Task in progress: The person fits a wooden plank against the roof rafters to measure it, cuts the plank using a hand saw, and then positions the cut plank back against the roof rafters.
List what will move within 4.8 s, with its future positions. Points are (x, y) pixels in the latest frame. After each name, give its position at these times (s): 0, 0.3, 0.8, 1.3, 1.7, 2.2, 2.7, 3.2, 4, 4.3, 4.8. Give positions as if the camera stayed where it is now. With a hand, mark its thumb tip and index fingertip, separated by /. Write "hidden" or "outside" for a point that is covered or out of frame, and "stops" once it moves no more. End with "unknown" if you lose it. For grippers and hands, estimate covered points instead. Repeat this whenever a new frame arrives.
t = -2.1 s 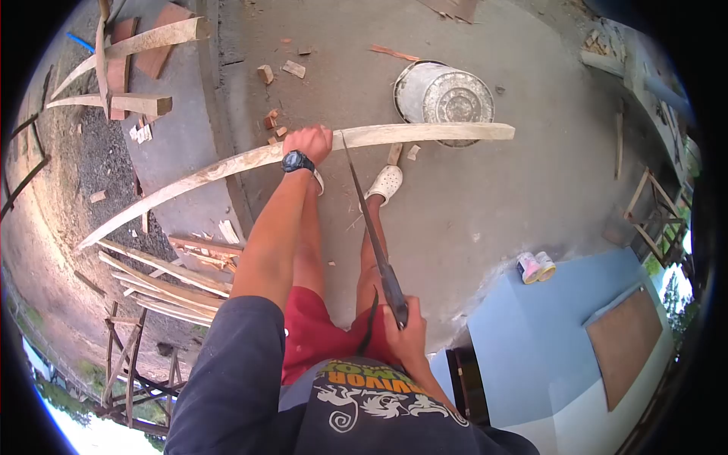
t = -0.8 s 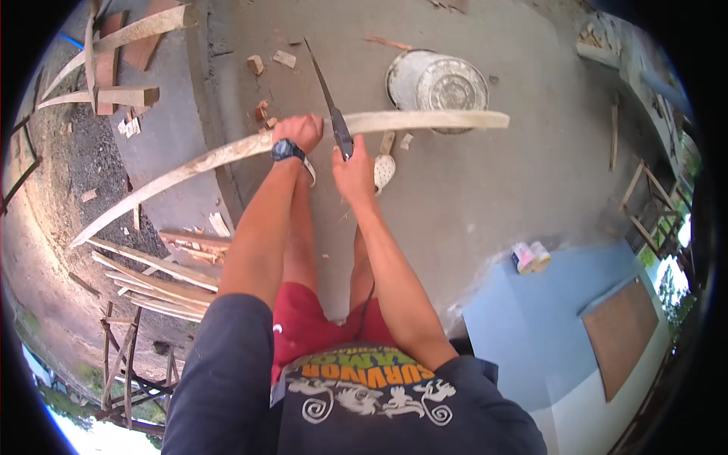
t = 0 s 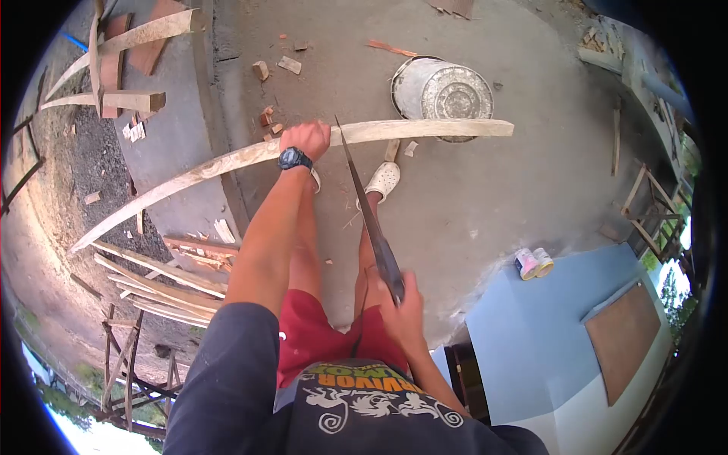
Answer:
hand saw with dark handle: (371, 222) (357, 180) (355, 172) (353, 162) (340, 121) (339, 123) (347, 132) (340, 150) (345, 173) (348, 209) (355, 224)
long pale wooden plank: (250, 155) (250, 156) (251, 155) (251, 156) (248, 157) (236, 160) (234, 164) stops
left hand: (323, 124)/(313, 135) (325, 128)/(314, 140) (323, 125)/(313, 137) (323, 126)/(314, 137) (324, 129)/(315, 140) (320, 125)/(312, 136) (317, 150)/(317, 123) (316, 150)/(315, 128) (319, 146)/(317, 130) stops
right hand: (375, 264)/(386, 259) (362, 226)/(378, 214) (363, 223)/(374, 215) (361, 216)/(373, 206) (347, 171)/(358, 169) (341, 162)/(355, 157) (345, 163)/(359, 155) (336, 176)/(350, 170) (347, 228)/(361, 223) (352, 248)/(364, 242) (357, 263)/(369, 255)

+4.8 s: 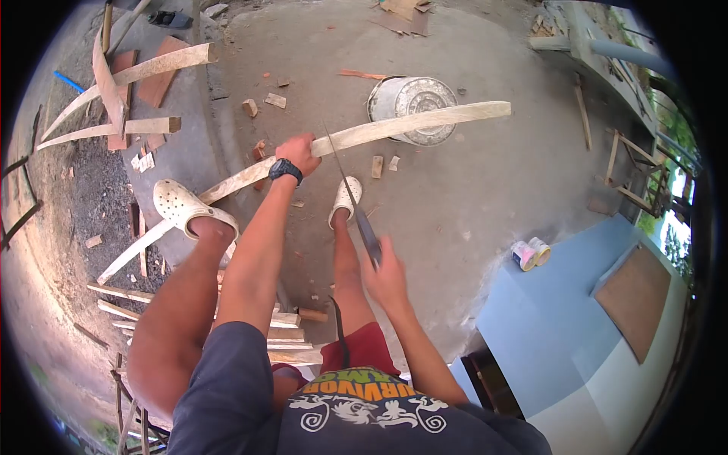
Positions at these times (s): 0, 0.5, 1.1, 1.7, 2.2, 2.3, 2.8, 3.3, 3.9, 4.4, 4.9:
hand saw with dark handle: (357, 209) (365, 225) (345, 170) (335, 140) (345, 163) (339, 147) (341, 154) (377, 231) (362, 201) (371, 222) (376, 227)
right hand: (364, 242)/(373, 235) (370, 254)/(379, 248) (353, 207)/(363, 201) (345, 182)/(355, 175) (353, 197)/(363, 192) (349, 186)/(359, 180) (345, 182)/(356, 176) (388, 269)/(396, 261) (371, 229)/(379, 223) (381, 251)/(388, 245) (386, 260)/(394, 253)

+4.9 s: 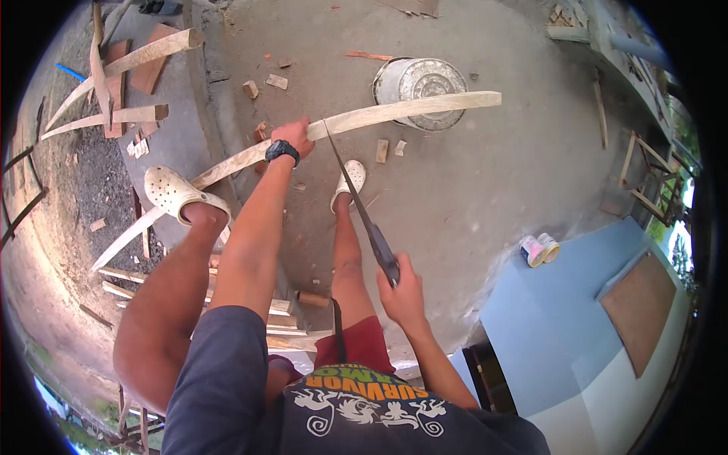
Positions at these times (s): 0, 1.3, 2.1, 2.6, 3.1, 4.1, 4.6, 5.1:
hand saw with dark handle: (365, 218) (328, 127) (365, 220) (366, 219) (363, 211) (344, 175) (371, 219) (422, 236)
long pale wooden plank: (233, 165) (234, 164) (232, 166) (232, 165) (232, 165) (226, 168) (220, 172) (200, 190)
left hand: (307, 140)/(305, 128) (309, 141)/(307, 129) (309, 140)/(306, 128) (308, 142)/(305, 129) (309, 141)/(306, 128) (309, 139)/(306, 125) (308, 145)/(306, 129) (314, 163)/(288, 131)
right hand: (374, 255)/(385, 248) (338, 170)/(350, 165) (375, 265)/(385, 258) (376, 265)/(385, 259) (376, 258)/(386, 252) (353, 214)/(363, 207) (380, 265)/(389, 259) (424, 284)/(435, 274)

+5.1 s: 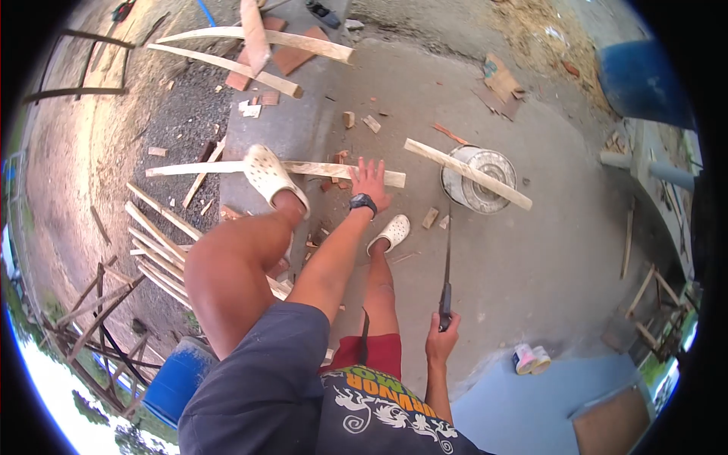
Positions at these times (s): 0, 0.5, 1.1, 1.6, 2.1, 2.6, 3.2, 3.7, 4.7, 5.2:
hand saw with dark handle: (447, 279) (315, 164) (286, 124) stops
long pale wooden plank: (293, 167) (259, 167) (260, 170) (250, 220) (284, 388) (278, 388) (283, 379) (289, 387) (416, 330) (249, 329)
left hand: (387, 193)/(380, 161) (379, 187)/(374, 182) (373, 173)/(364, 175) (347, 256)/(354, 245) (332, 401)/(341, 391) (353, 394)/(358, 381) (364, 397)/(359, 379) (356, 407)/(358, 392) (369, 274)/(382, 267) (219, 320)/(229, 304)
right hand: (437, 315)/(447, 311) (365, 213)/(358, 184) (314, 149)/(309, 132) (374, 276)/(372, 259) (417, 422)/(408, 406) (366, 436)/(370, 408) (374, 419)/(374, 411) (381, 413)/(378, 407) (562, 392)/(544, 401) (521, 324)/(523, 302)

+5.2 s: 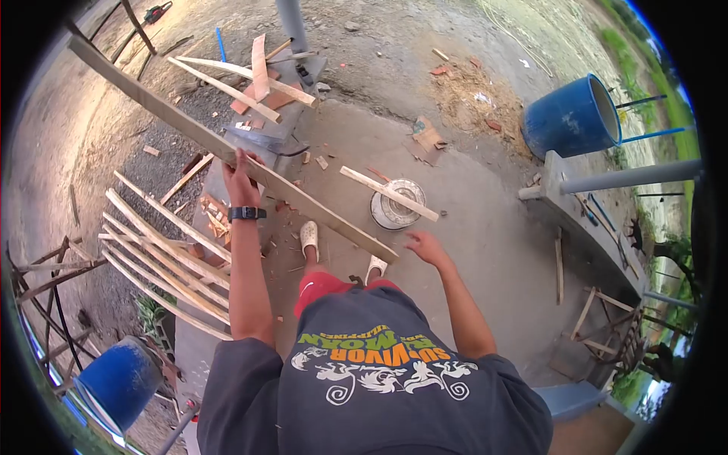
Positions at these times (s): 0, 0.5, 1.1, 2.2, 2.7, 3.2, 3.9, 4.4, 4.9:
long pale wooden plank: (248, 166) (342, 43) (374, 164) (316, 195) (327, 200) (312, 199) (330, 202) (343, 206) (332, 206)
left hand: (242, 151)/(245, 153) (267, 121)/(273, 109) (284, 182)/(286, 180) (250, 191)/(253, 178) (298, 203)/(304, 190) (307, 203)/(314, 193) (306, 207)/(310, 198) (301, 207)/(305, 198) (301, 209)/(305, 205)
right hand: (404, 244)/(406, 234) (398, 65)/(411, 49) (429, 158)/(444, 168) (336, 191)/(342, 185) (343, 201)/(347, 193) (415, 213)/(422, 208) (396, 212)/(393, 213) (399, 213)/(392, 212) (393, 224)/(389, 224)

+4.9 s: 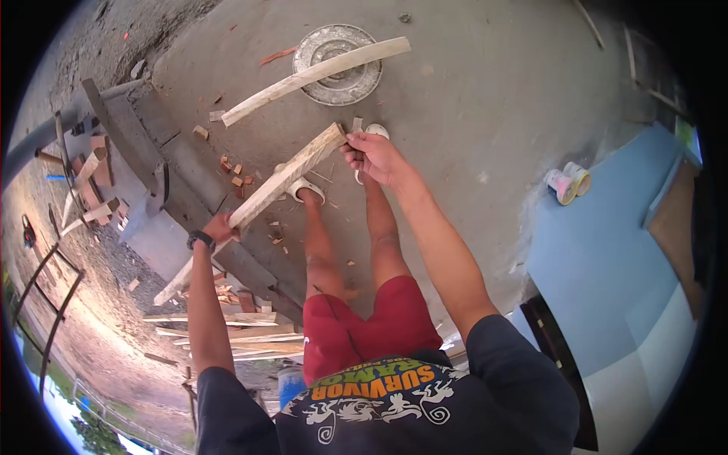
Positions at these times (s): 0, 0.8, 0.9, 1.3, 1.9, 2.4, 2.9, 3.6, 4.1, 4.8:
long pale wooden plank: (253, 206) (246, 210) (245, 211) (244, 221) (216, 252) (217, 256) (200, 261) (206, 263) (186, 280) (177, 298)
short pale wooden plank piece: (315, 74) (315, 74) (315, 74) (315, 74) (315, 74) (315, 74) (315, 74) (292, 89) (159, 253) (147, 274)
left hand: (237, 234)/(236, 219) (239, 230)/(245, 220) (240, 229)/(244, 217) (248, 226)/(246, 211) (243, 234)/(240, 218) (238, 260)/(233, 262) (226, 234)/(232, 231) (229, 240)/(236, 238) (235, 238)/(242, 233) (204, 282)/(217, 276)
right hand: (349, 136)/(344, 143) (360, 184)/(357, 186) (360, 179)/(358, 179) (266, 224)/(253, 202) (316, 196)/(300, 167) (319, 203)/(309, 184) (258, 210)/(258, 187) (293, 95)/(281, 84) (161, 260)/(148, 256) (238, 304)/(226, 281)

